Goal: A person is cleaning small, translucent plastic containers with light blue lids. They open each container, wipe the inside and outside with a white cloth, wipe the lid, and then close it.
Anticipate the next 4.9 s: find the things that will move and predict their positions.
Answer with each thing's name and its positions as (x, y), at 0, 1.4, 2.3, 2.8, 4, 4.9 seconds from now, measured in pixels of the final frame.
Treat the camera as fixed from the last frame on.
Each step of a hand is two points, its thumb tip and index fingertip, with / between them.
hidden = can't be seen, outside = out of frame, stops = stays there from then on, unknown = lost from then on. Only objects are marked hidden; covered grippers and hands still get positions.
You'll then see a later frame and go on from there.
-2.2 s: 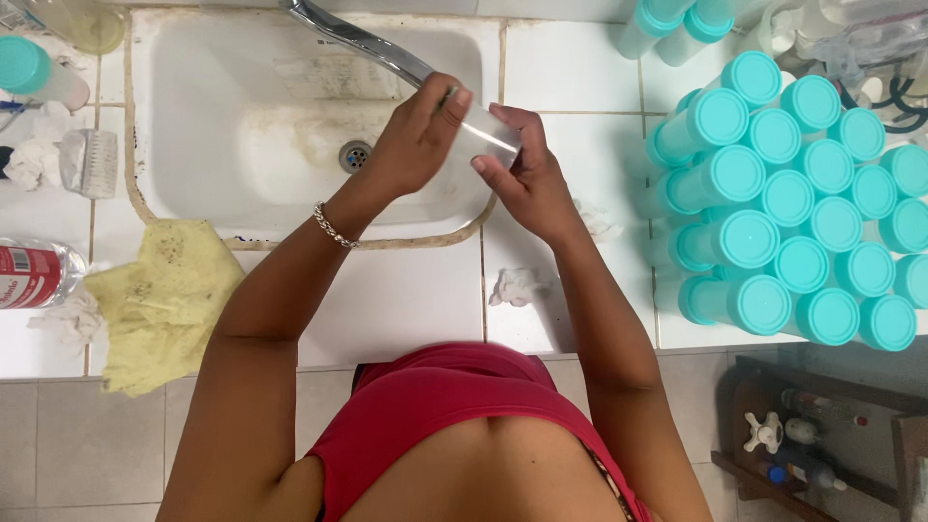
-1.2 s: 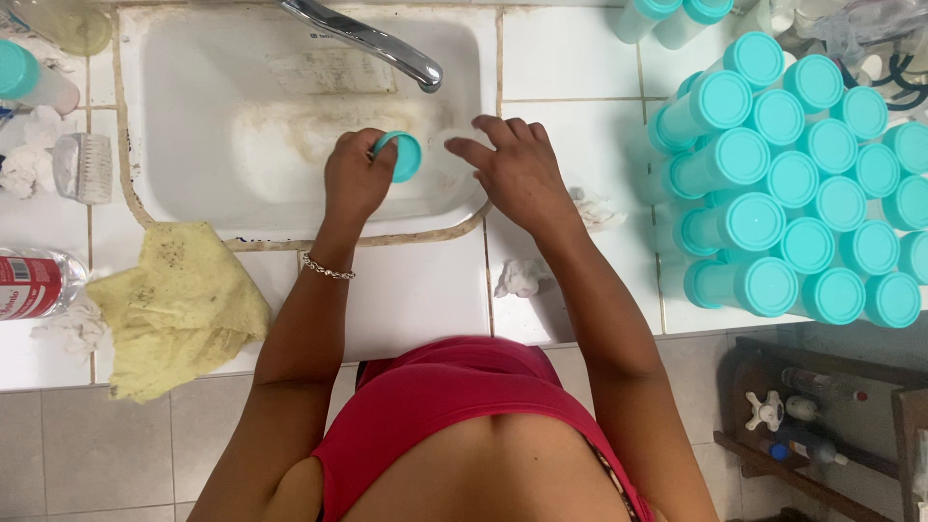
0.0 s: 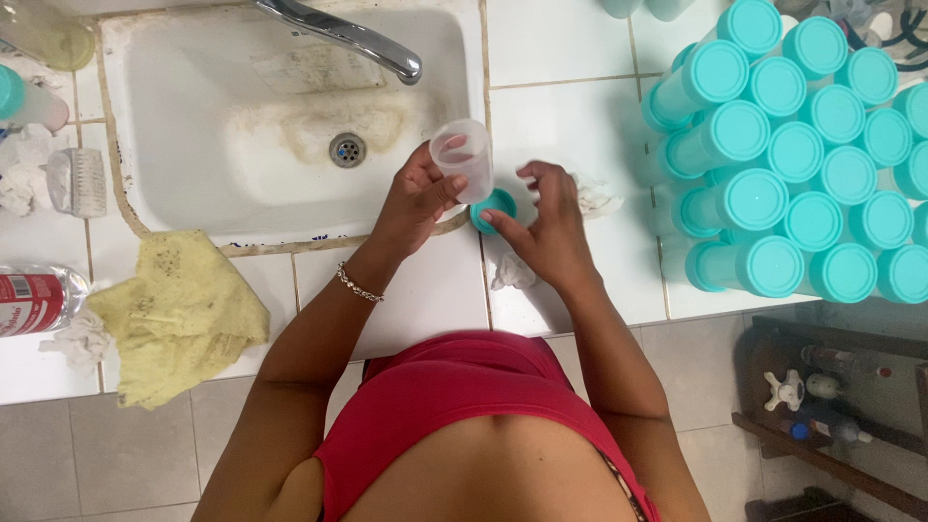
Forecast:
translucent plastic container: (463, 160) (469, 196) (468, 200) (482, 213) (466, 204) (493, 222)
crumpled white cloth: (512, 271) hidden (462, 197) (474, 205) (488, 203) (512, 254)
left hand: (463, 175)/(459, 142) (465, 190)/(466, 165) (452, 191)/(469, 163) (488, 228)/(478, 189) (467, 183)/(467, 179) (499, 251)/(493, 209)
right hand: (483, 221)/(522, 182) (470, 255)/(469, 234) (492, 232)/(481, 220) (503, 275)/(486, 221) (493, 228)/(482, 223) (504, 226)/(495, 230)

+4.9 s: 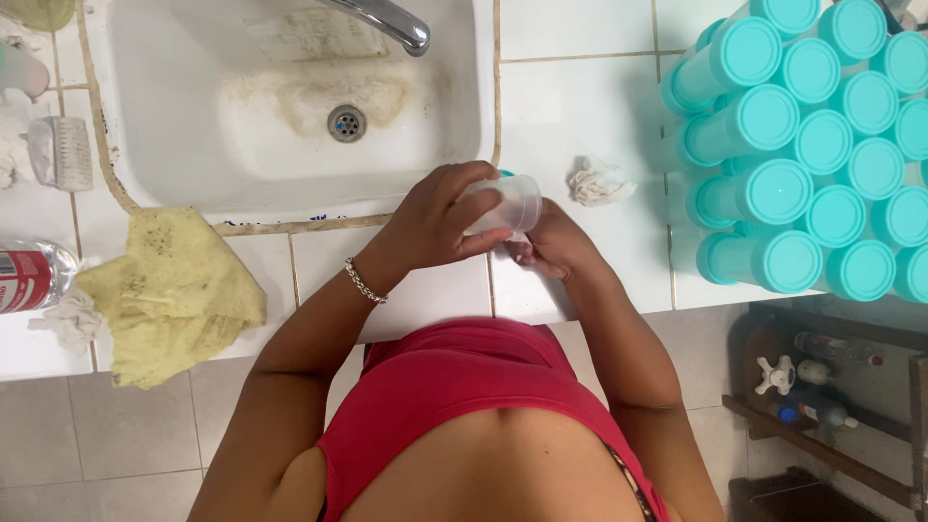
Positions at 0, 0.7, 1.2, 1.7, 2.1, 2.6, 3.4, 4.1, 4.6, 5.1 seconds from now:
translucent plastic container: (502, 207) (529, 124) (555, 115) (555, 115) (555, 115) (555, 115) (570, 147) (583, 175) (588, 200) (572, 202)
light blue lid: (505, 175) (505, 175) (515, 188) (529, 194) (508, 201) (499, 206) (582, 114) (568, 150) (573, 180) (557, 172)
crumpled white cloth: (518, 239) (555, 193) (595, 189) (554, 180) (521, 192) (509, 212) (521, 220) stops
left hand: (506, 237)/(502, 193) (529, 151)/(513, 96) (515, 221)/(501, 139) (515, 233)/(522, 168) (506, 241)/(512, 172) (496, 236)/(512, 175) (555, 145)/(574, 89) (562, 187)/(578, 135) (562, 219)/(588, 156) (561, 172)/(580, 158)
right hand: (511, 209)/(501, 213) (568, 191)/(550, 195) (608, 197)/(590, 193) (553, 208)/(547, 199) (530, 213)/(532, 193) (516, 213)/(510, 207) (536, 226)/(540, 205) (576, 205)/(606, 172) (597, 214)/(602, 182) (565, 220)/(591, 184)

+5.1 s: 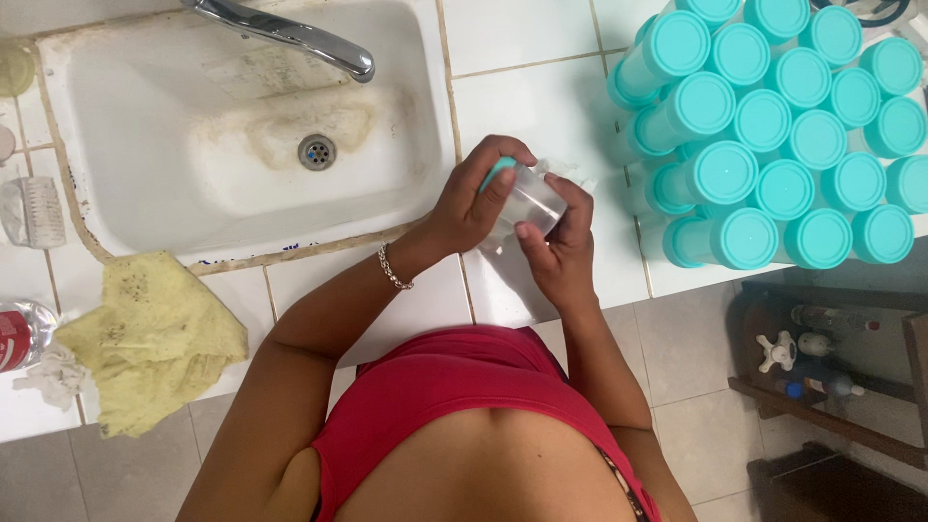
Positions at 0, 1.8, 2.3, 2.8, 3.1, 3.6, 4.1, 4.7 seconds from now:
translucent plastic container: (531, 203) (573, 125) stops
light blue lid: (499, 175) (594, 110) stops
crumpled white cloth: (493, 244) (493, 244) (493, 244) (493, 244) (493, 244) (493, 244) (493, 244) (482, 225)
translucent plastic container: hidden hidden hidden hidden (511, 233) (407, 146) (396, 132) (428, 169)
light blue lid: hidden hidden hidden outside (492, 219) (342, 226) (426, 276) (417, 272)
left hand: (509, 175)/(529, 160) (542, 130)/(583, 56) unknown
right hand: (524, 220)/(546, 183) (538, 238)/(532, 235) (531, 211)/(527, 205) (553, 204)/(539, 198) (545, 201)/(471, 222) (411, 176)/(432, 127) (419, 164)/(415, 121) (481, 259)/(473, 229)

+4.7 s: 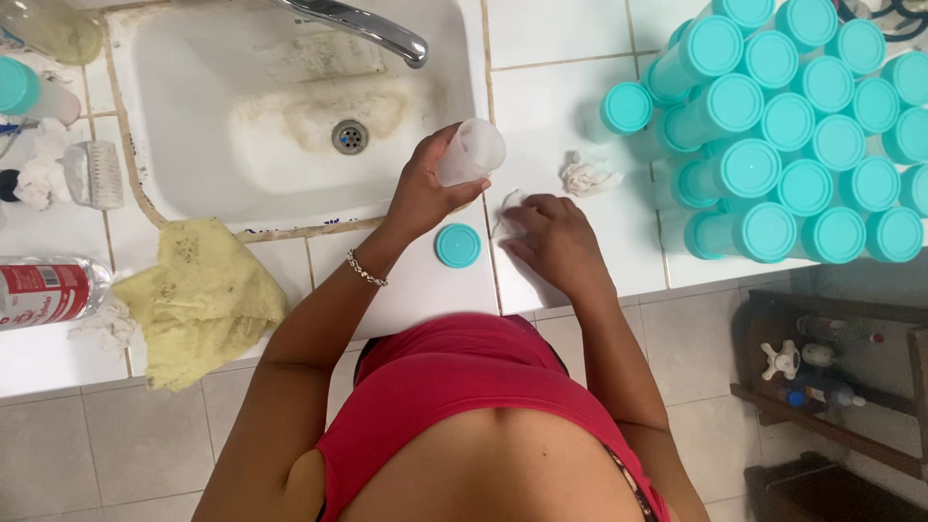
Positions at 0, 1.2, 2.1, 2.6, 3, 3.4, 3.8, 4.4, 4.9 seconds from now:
crumpled white cloth: (512, 212) (522, 191) (524, 196) (506, 212) (505, 201) hidden hidden hidden (573, 160)
translucent plastic container: (470, 154) (504, 193) (503, 190) (521, 219) (521, 203) (504, 198) (510, 200) (520, 200) (491, 171)
left hand: (489, 187)/(462, 126) (509, 218)/(516, 181) (498, 204)/(503, 156) (512, 236)/(525, 201) (512, 208)/(521, 175) (502, 154)/(507, 178) (512, 156)/(515, 176) (520, 188)/(513, 169) (486, 136)/(485, 154)
right hand: (512, 242)/(505, 213) (529, 180)/(529, 201) (530, 213)/(541, 187) (560, 263)/(516, 217) (521, 266)/(505, 228) (498, 226)/(518, 224) (495, 231)/(519, 234) (503, 236)/(496, 211) (563, 180)/(585, 169)

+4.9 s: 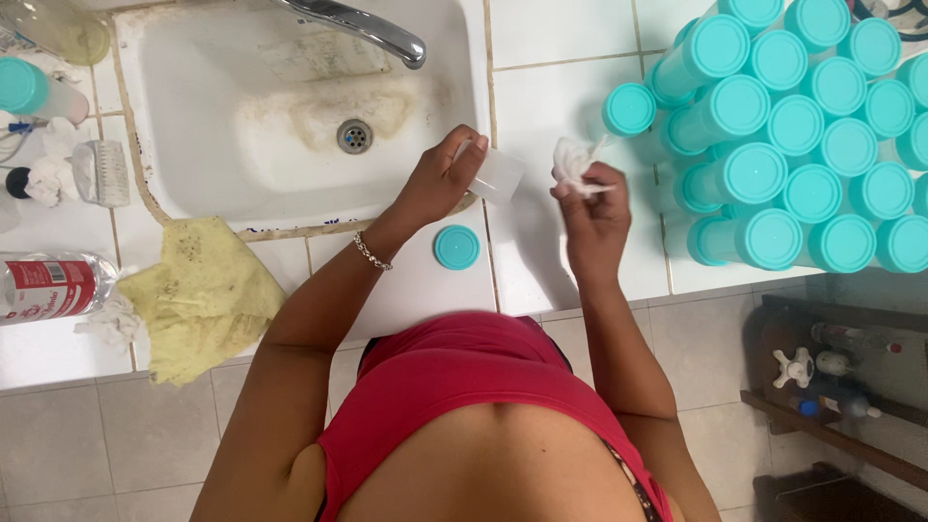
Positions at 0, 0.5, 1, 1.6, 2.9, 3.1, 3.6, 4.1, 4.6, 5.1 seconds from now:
crumpled white cloth: (574, 164) (506, 191) (534, 245) (539, 220) (481, 219) (505, 205) (514, 212) (521, 217) stops
translucent plastic container: (490, 174) (502, 208) (517, 202) (529, 135) (528, 133) (528, 133) (528, 133) (538, 165) (548, 198) (570, 225)
light blue lid: (455, 246) (455, 246) (455, 246) (455, 246) (483, 191) (489, 207) (518, 209) (546, 133) (529, 163) (553, 210)
left hand: (483, 139)/(484, 157) (494, 173)/(501, 178) (513, 229)/(507, 177) (535, 166)/(517, 114) (472, 162)/(508, 190) (485, 183)/(512, 186) (536, 230)/(539, 184) (552, 156)/(544, 112) (542, 166)/(547, 164) (571, 238)/(577, 174)
right hand: (561, 184)/(584, 173) (532, 200)/(526, 187) (520, 218)/(516, 228) (557, 202)/(544, 217) (489, 224)/(479, 212) (506, 198)/(502, 188) (519, 218)/(525, 217) (533, 222)/(535, 204) (536, 224)/(578, 177) (603, 214)/(557, 259)

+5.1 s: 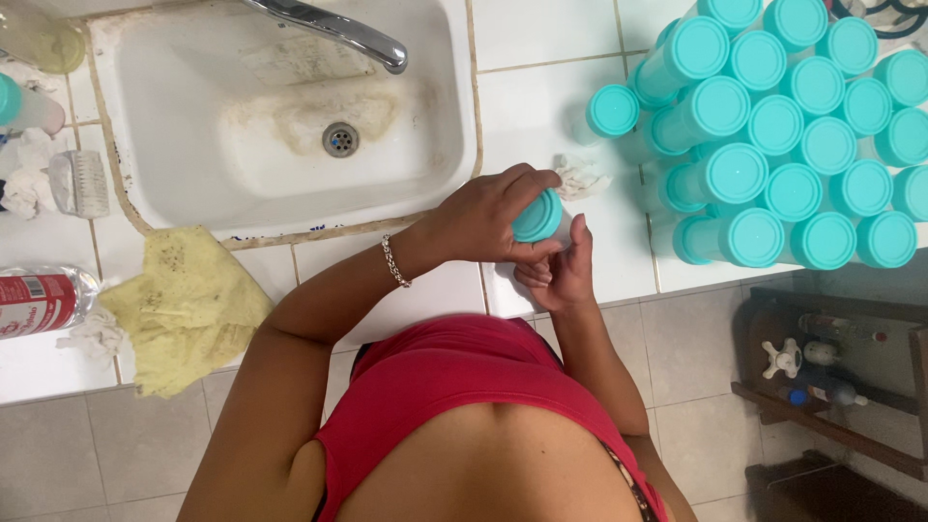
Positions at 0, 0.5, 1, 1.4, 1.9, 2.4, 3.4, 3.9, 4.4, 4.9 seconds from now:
crumpled white cloth: (505, 221) (505, 221) (505, 221) (505, 221) (505, 221) (505, 221) hidden hidden (516, 213) (476, 227)
translucent plastic container: (555, 229) (609, 111) (625, 99) stops
light blue lid: (536, 216) (633, 91) (651, 81) stops
translucent plastic container: hidden hidden hidden hidden hidden hidden (445, 150) (453, 153) (449, 163) (453, 189)
left hand: (556, 243)/(559, 179) (620, 141)/(639, 49) (628, 134)/(639, 47) (571, 74)/(592, 1) unknown
right hand: (589, 216)/(544, 262) (565, 220)/(551, 222) (557, 218)/(552, 217) (551, 221)/(547, 222) (528, 238)/(525, 234) (548, 217)/(542, 204) (467, 165)/(437, 156) (453, 185)/(493, 150) (523, 225)/(524, 214) (473, 239)/(472, 229)

